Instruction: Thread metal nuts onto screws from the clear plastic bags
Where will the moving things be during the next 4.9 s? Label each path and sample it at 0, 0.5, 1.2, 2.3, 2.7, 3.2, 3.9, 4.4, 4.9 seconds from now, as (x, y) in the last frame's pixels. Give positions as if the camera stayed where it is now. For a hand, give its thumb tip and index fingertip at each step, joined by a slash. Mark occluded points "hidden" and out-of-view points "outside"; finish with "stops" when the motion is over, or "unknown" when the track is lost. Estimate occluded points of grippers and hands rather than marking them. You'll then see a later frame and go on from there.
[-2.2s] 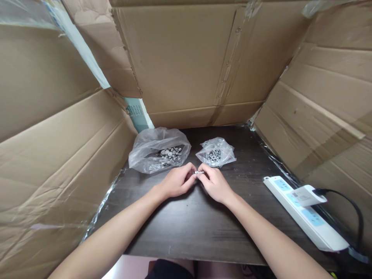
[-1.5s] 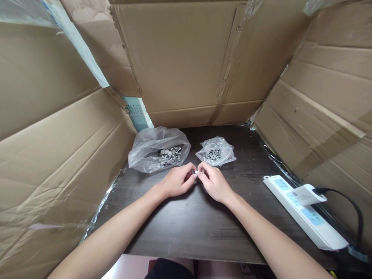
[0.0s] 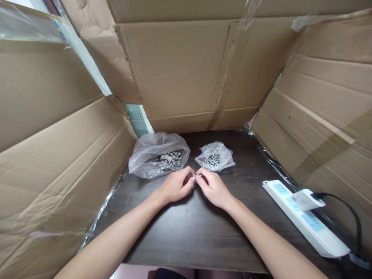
small metal screw with nut: (195, 176) (195, 175) (195, 175) (195, 174) (194, 174) (196, 174) (196, 170) stops
left hand: (194, 178)/(193, 179) (193, 178)/(193, 177) (194, 174)/(193, 178) (194, 175)/(194, 176) (193, 174)/(193, 176) (193, 175)/(194, 176) (192, 173)/(196, 165) (197, 182)/(195, 178) (198, 185)/(194, 183)
right hand: (197, 175)/(198, 182) (197, 172)/(200, 182) (196, 176)/(195, 177) (197, 175)/(197, 177) (197, 173)/(197, 179) (197, 175)/(196, 176) (200, 169)/(200, 177) (202, 166)/(202, 176) (202, 166)/(202, 176)

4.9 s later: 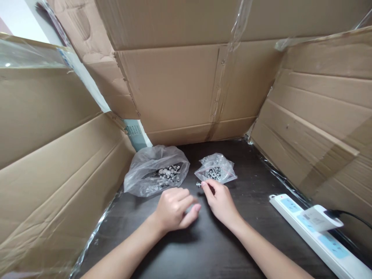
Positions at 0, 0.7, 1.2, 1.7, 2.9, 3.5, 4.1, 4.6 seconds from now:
left hand: (200, 204)/(196, 201) (199, 188)/(196, 187) (198, 190)/(195, 190) (199, 193)/(196, 191) stops
right hand: (203, 182)/(204, 193) (201, 184)/(201, 194) (199, 187)/(198, 192) (199, 188)/(201, 198) (201, 189)/(204, 201) stops

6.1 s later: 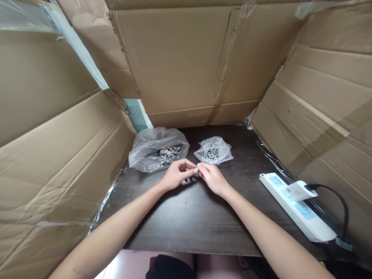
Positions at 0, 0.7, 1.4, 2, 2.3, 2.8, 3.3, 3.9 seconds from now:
left hand: (199, 171)/(196, 169) (198, 171)/(195, 169) (199, 171)/(193, 170) (198, 171)/(193, 169) (198, 171)/(194, 169) (201, 175)/(195, 173) (197, 170)/(196, 170) (194, 168)/(191, 177)

